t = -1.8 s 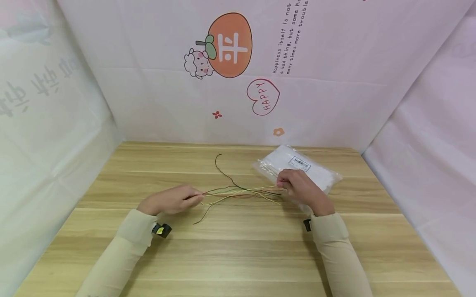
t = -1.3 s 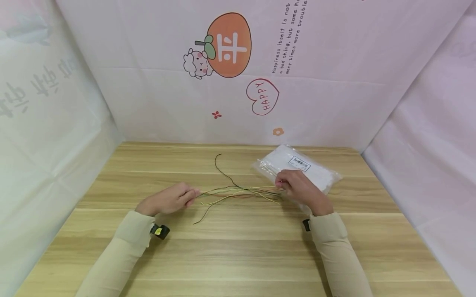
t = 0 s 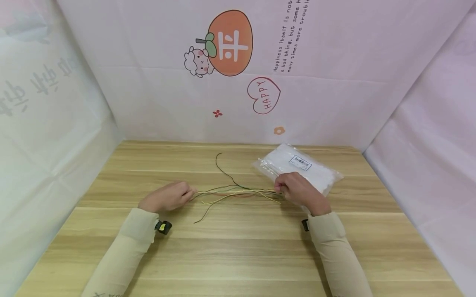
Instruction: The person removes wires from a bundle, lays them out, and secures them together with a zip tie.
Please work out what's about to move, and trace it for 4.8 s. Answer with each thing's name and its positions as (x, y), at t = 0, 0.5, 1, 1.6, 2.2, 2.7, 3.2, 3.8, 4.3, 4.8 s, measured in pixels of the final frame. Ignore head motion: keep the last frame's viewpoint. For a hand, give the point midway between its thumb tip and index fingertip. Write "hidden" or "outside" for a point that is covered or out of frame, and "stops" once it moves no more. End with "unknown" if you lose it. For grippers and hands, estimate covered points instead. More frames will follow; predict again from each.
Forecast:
left hand: (194, 195) (188, 195) (204, 196) (226, 196) (241, 202) (244, 203) (243, 203) (249, 205) (248, 204) (249, 200)
right hand: (285, 189) (281, 193) (279, 189) (264, 191) (248, 198) (245, 198) (255, 198) (249, 200) stops

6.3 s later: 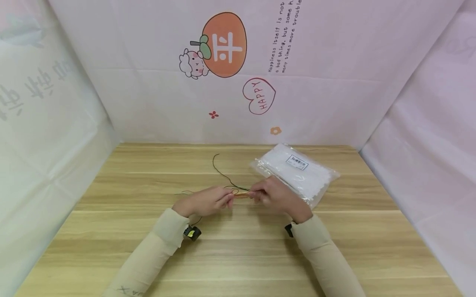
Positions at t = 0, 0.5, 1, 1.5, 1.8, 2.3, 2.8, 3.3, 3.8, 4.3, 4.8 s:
left hand: (237, 202) (239, 204) (236, 203) (238, 202) (242, 198) (237, 195) (233, 197) (230, 202) (230, 200) (215, 200) (203, 200)
right hand: (253, 197) (253, 200) (262, 195) (262, 198) (260, 200) (263, 202) (266, 201) (269, 198) (271, 199) (276, 197) (281, 194)

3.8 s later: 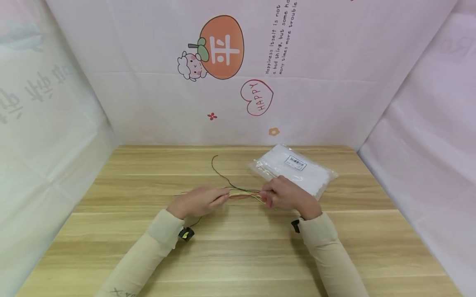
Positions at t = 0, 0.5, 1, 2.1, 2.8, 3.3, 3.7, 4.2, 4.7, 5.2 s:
left hand: (228, 200) (214, 200) (202, 200) (196, 200) (195, 199) (203, 202) (212, 205) (221, 205) (232, 208) (235, 208)
right hand: (269, 199) (274, 197) (279, 194) (277, 198) (273, 199) (269, 198) (274, 193) (257, 197) (239, 202) (244, 203)

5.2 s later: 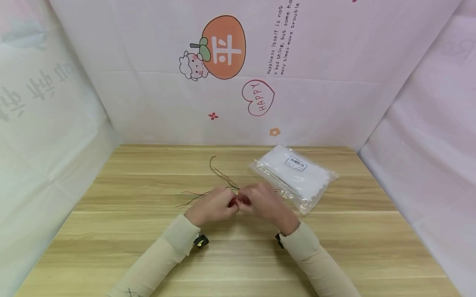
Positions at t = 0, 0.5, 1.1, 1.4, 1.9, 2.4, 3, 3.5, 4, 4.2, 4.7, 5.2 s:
left hand: (236, 208) (236, 207) (241, 211) (239, 210) (242, 209) (236, 207) (209, 200) (199, 199) (194, 196) (191, 195) (194, 192) (202, 191)
right hand: (245, 203) (240, 202) (245, 205) (255, 202) (245, 203) (252, 199) (269, 190) (272, 189) (276, 189) (278, 189) (279, 191) (275, 195)

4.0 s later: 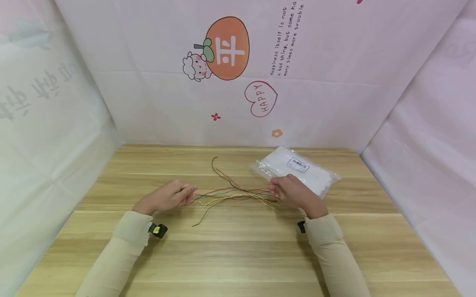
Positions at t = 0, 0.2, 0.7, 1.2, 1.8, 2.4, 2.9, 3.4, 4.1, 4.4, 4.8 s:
white zip tie: hidden hidden hidden hidden hidden hidden hidden hidden (286, 169) (280, 165) (270, 166)
left hand: (196, 197) (193, 195) (196, 192) (204, 191) (234, 188) (231, 195) stops
right hand: (278, 190) (280, 190) (281, 192) (277, 197) (283, 191) (292, 181) (288, 173) (290, 172) (280, 153) (277, 147) (273, 153)

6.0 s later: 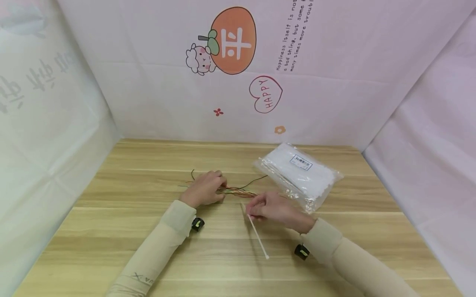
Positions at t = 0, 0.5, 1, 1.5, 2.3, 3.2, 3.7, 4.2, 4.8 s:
white zip tie: (256, 232) (248, 220) (246, 219) (244, 221) (240, 208) (237, 201) stops
left hand: (230, 192) (231, 192) (233, 194) (233, 195) (234, 194) (235, 187) (239, 175) (241, 174) (242, 172)
right hand: (253, 211) (248, 207) (245, 204) (244, 203) (249, 224) (246, 224) (245, 225) (244, 225) (250, 221)

